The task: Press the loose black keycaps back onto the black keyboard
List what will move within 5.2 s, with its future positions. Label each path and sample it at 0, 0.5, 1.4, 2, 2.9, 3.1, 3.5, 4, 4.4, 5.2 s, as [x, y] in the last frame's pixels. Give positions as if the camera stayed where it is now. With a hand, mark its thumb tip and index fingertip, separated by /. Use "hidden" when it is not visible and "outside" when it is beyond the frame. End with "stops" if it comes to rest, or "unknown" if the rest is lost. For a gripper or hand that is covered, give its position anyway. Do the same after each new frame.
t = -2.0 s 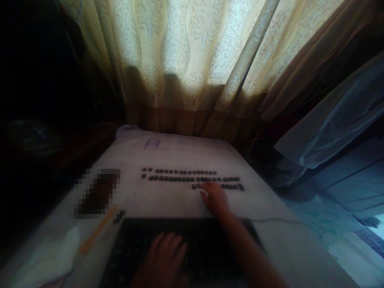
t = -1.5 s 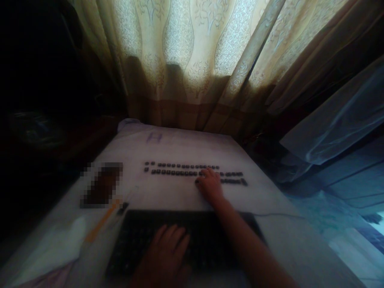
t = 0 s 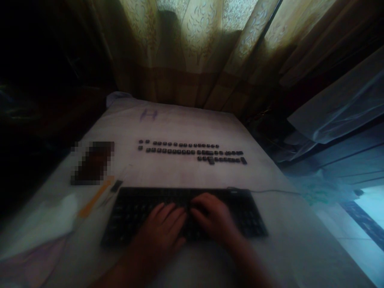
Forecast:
black keyboard: [185, 214] [185, 214] [185, 214] [185, 214] [185, 214] [185, 214] [187, 214] [186, 217] [180, 221] [174, 222]
left hand: [181, 232]/[188, 216] [185, 233]/[189, 215] [194, 235]/[191, 212] [195, 236]/[191, 212] [194, 237]/[190, 213] [194, 237]/[191, 212] [192, 239]/[190, 211] [191, 240]/[188, 212] [182, 238]/[182, 213] [175, 235]/[179, 212]
right hand: [195, 209]/[190, 206] [195, 209]/[190, 207] [195, 209]/[188, 206] [195, 209]/[187, 206] [196, 206]/[189, 206] [197, 205]/[189, 204] [215, 190]/[208, 186] [213, 189]/[207, 189] [208, 190]/[202, 189] [206, 160]/[202, 161]

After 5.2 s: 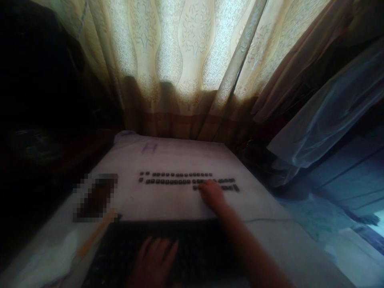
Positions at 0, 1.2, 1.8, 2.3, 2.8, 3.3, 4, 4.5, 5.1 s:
black keycap: [194, 188] [194, 193] [193, 194] [196, 212] [188, 240] stops
left hand: [174, 277]/[177, 246] [176, 274]/[179, 246] [178, 275]/[179, 246] [176, 274]/[179, 246] [177, 275]/[180, 249] [179, 277]/[181, 248] [185, 277]/[185, 246] stops
right hand: [201, 189]/[198, 190] [195, 196]/[194, 195] [194, 196]/[193, 195] [197, 216]/[192, 213] [191, 243]/[186, 239] [189, 244]/[184, 242] [191, 241]/[185, 242] stops

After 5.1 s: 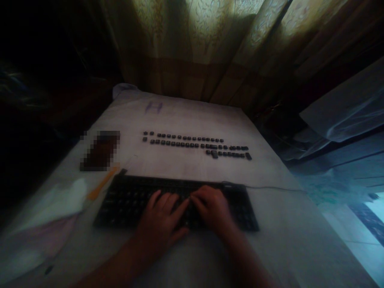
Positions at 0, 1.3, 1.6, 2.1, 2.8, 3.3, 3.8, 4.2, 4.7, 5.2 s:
black keycap: [190, 198] [191, 196] [189, 198] [189, 197] [189, 197] [190, 196] [186, 199] [207, 191] [204, 198] [199, 194]
left hand: [187, 224]/[187, 201] [184, 223]/[183, 201] [181, 222]/[183, 203] [182, 221]/[183, 203] [183, 222]/[184, 203] [183, 223]/[185, 202] [184, 223]/[185, 203] [182, 221]/[184, 203] [177, 218]/[186, 207] [177, 216]/[186, 208]
right hand: [193, 197]/[189, 200] [195, 198]/[188, 194] [191, 201]/[187, 197] [192, 198]/[188, 196] [191, 200]/[187, 196] [194, 197]/[188, 195] [190, 201]/[185, 195] [205, 192]/[201, 189] [209, 198]/[197, 197] [197, 198]/[196, 195]

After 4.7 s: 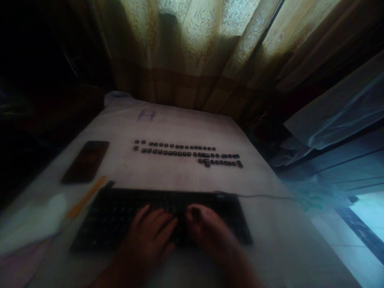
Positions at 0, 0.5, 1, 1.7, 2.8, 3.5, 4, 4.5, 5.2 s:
black keycap: [196, 212] [191, 208] [182, 208] [179, 209] [180, 212] [179, 213] stops
left hand: [168, 235]/[177, 222] [168, 233]/[177, 223] [170, 236]/[176, 224] [170, 235]/[176, 223] [170, 235]/[177, 224] [175, 238]/[180, 219] [178, 238]/[180, 218] stops
right hand: [201, 212]/[189, 211] [189, 212]/[188, 208] [186, 210]/[179, 208] [182, 212]/[177, 203] [186, 216]/[179, 211] [185, 216]/[177, 211] [184, 215]/[177, 211] [191, 217]/[178, 213] [189, 223]/[177, 214]

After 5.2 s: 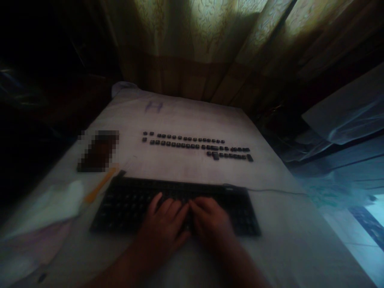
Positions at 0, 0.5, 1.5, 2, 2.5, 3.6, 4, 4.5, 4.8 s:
black keycap: [190, 205] [196, 200] [186, 216] [183, 215] [182, 212] [182, 215] [193, 205] [190, 203] [191, 203]
left hand: [189, 224]/[189, 207] [183, 223]/[186, 210] [178, 224]/[185, 211] [176, 215]/[180, 216] [175, 214]/[178, 220] [177, 218]/[178, 225] [177, 222]/[181, 224] [181, 219]/[188, 207] [182, 220]/[188, 205]
right hand: [198, 212]/[186, 203] [201, 204]/[192, 196] [186, 221]/[181, 218] [185, 221]/[181, 215] [187, 220]/[180, 209] [187, 220]/[179, 214] [196, 207]/[192, 201] [193, 206]/[187, 204] [194, 206]/[187, 201]

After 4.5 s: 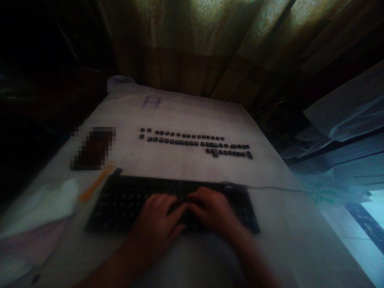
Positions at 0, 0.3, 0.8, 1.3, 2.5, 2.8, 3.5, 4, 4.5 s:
left hand: [179, 218]/[186, 206] [180, 219]/[186, 203] [180, 218]/[186, 204] [178, 217]/[185, 206] [186, 209]/[187, 199] stops
right hand: [191, 204]/[185, 203] [192, 204]/[186, 199] [193, 204]/[186, 200] [195, 201]/[190, 201] [194, 211]/[185, 203] [193, 211]/[186, 206] [194, 211]/[188, 206] [192, 211]/[186, 205] [190, 209]/[182, 204]

